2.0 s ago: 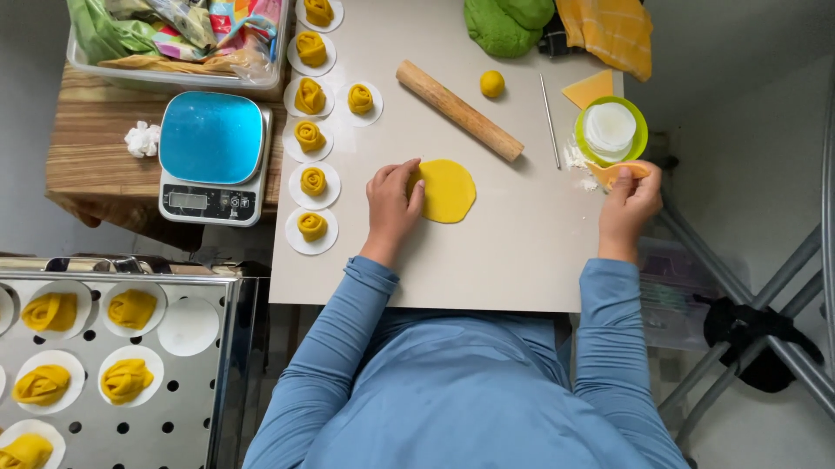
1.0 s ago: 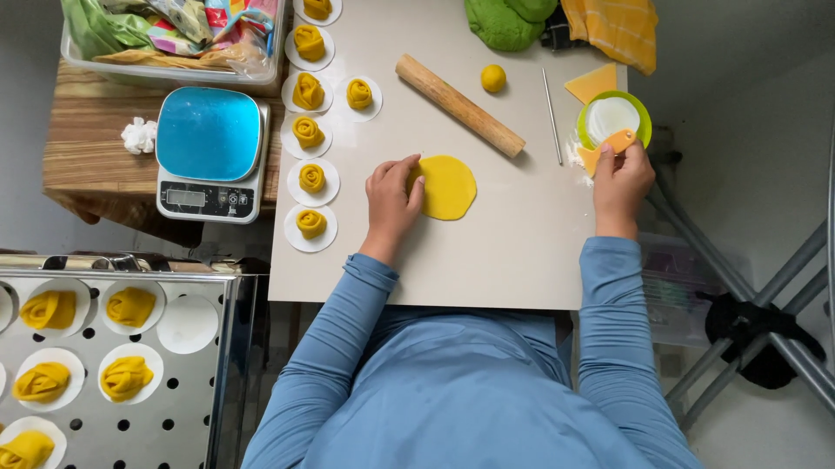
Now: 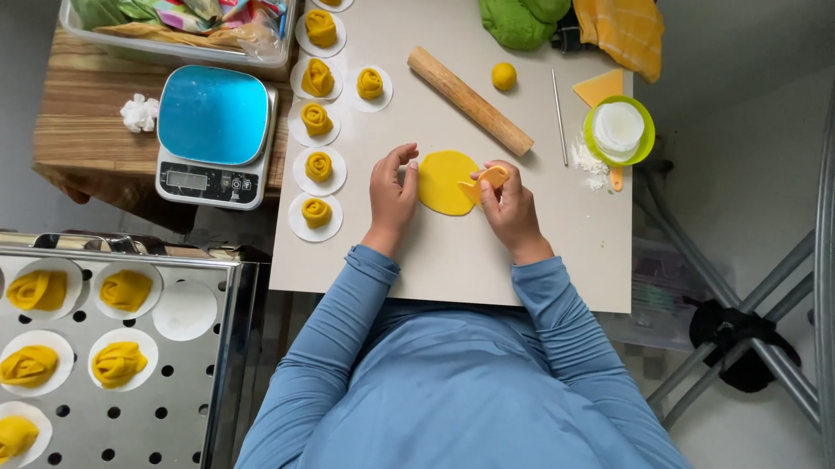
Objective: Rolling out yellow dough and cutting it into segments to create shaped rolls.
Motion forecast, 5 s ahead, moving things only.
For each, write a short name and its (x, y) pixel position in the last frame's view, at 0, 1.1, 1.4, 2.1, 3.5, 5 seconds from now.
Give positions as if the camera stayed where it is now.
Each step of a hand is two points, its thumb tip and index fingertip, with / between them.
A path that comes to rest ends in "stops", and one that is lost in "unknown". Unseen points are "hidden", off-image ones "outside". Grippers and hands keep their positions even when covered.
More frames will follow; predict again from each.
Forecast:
orange plastic dough scraper: (484, 182) (501, 198) (508, 207) (510, 209) (480, 159) (511, 145)
right hand: (484, 183)/(489, 166) (496, 195)/(498, 193) (503, 203)/(508, 205) (496, 206)/(505, 209) (467, 161)/(475, 147) (496, 143)/(513, 117)

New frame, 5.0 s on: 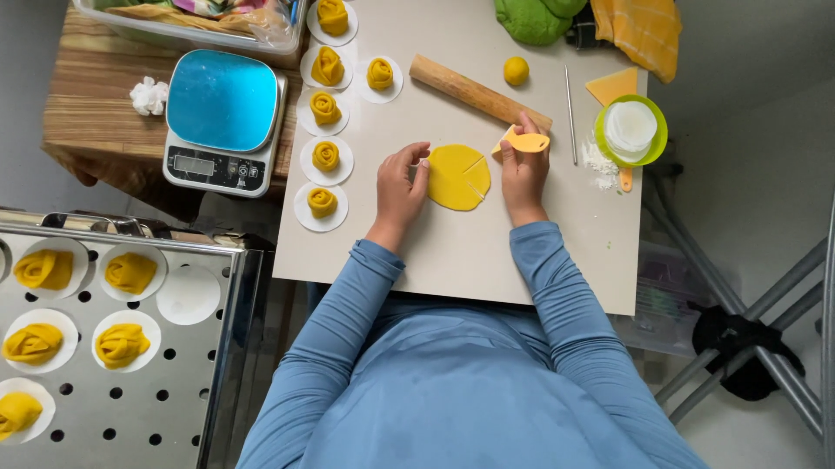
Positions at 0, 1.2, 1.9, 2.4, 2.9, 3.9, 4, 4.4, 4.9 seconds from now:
orange plastic dough scraper: (521, 142) (517, 144) (471, 142) (466, 143) (464, 149) (470, 97) (470, 111) (439, 160) (452, 155)
left hand: (425, 161)/(427, 144) (423, 160)/(427, 144) (422, 158)/(426, 142) (420, 158)/(424, 142) (422, 159)/(426, 142) (424, 162)/(423, 142) (428, 158)/(423, 130) (440, 167)/(442, 165) (443, 171)/(443, 175)
right hand: (506, 139)/(524, 113) (500, 141)/(513, 128) (457, 151)/(462, 135) (453, 153)/(454, 136) (454, 156)/(452, 144) (458, 107)/(457, 93) (453, 126)/(461, 114) (490, 155)/(498, 140) (519, 164)/(519, 157)

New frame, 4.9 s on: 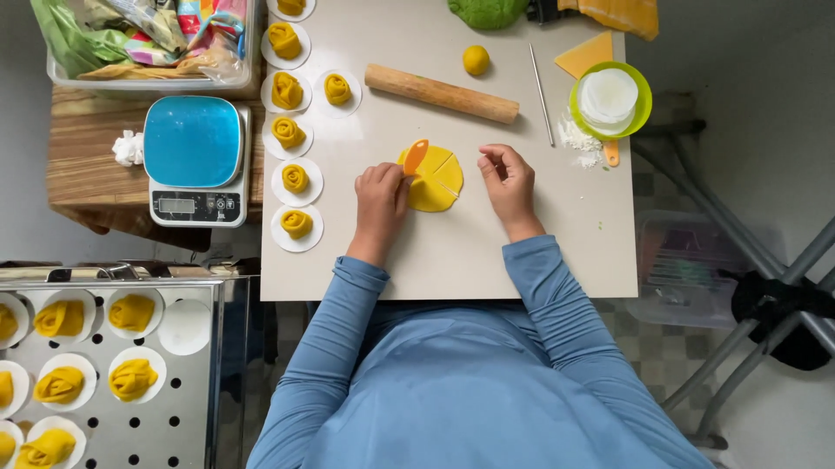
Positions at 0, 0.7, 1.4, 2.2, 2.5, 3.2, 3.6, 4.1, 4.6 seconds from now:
orange plastic dough scraper: (414, 159) (415, 158) (406, 164) (389, 175) (382, 175) (434, 201) (461, 190) (468, 189) (484, 191)
left hand: (407, 176)/(407, 180) (408, 176)/(408, 179) (397, 175)/(398, 181) (380, 184)/(381, 186) (375, 187)/(372, 190) (403, 204)/(407, 199) (391, 206)/(384, 183) (390, 202)/(385, 185) (391, 199)/(389, 192)
right hand: (482, 157)/(481, 151) (481, 157)/(479, 152) (477, 161)/(476, 154) (474, 161)/(474, 156) (474, 160)/(472, 156) (408, 208)/(418, 180) (441, 194)/(458, 165) (451, 193)/(473, 161) (471, 193)/(499, 163)

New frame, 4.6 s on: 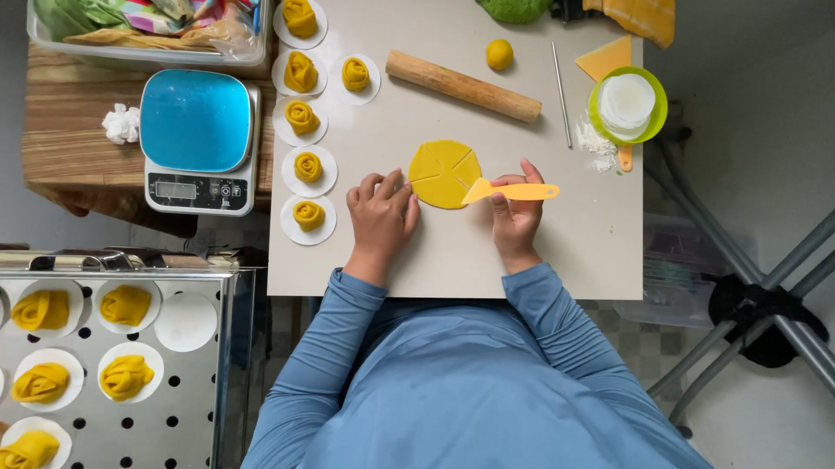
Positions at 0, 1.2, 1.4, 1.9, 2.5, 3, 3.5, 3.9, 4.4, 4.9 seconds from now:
orange plastic dough scraper: (510, 191) (462, 181) (437, 203) (446, 214) (470, 216) (511, 189) (484, 195) (475, 188) (470, 183) (458, 188)
right hand: (498, 193)/(527, 164) (469, 188)/(476, 172) (464, 183)/(467, 180) (449, 234)/(459, 202) (474, 238)/(476, 228) (506, 200)/(501, 182) (466, 197)/(477, 182) (458, 193)/(467, 177) (450, 191)/(459, 177) (447, 195)/(454, 183)

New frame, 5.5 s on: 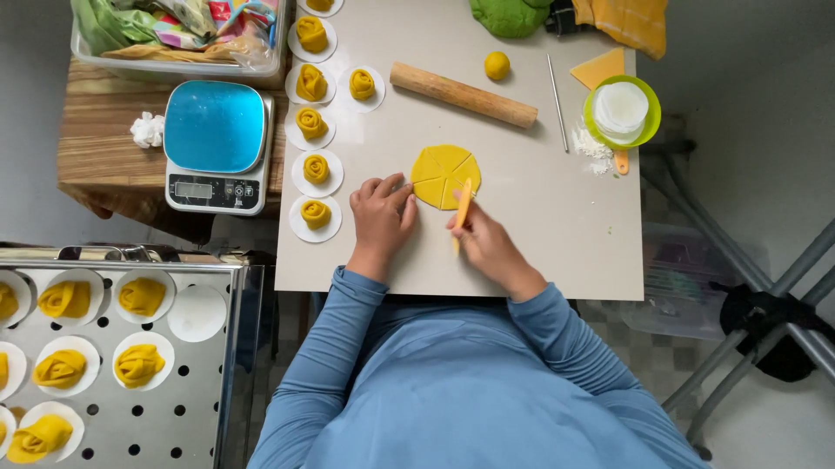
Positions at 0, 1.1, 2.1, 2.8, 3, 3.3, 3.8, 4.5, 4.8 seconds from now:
orange plastic dough scraper: (462, 215) (528, 174) stops
left hand: (412, 198)/(411, 187) (415, 195)/(414, 188) (423, 179)/(422, 164) (436, 190)/(439, 181) (435, 189)/(438, 185) stops
right hand: (454, 226)/(458, 194) (474, 175)/(474, 162) (432, 211)/(444, 200) (445, 193)/(450, 194) stops

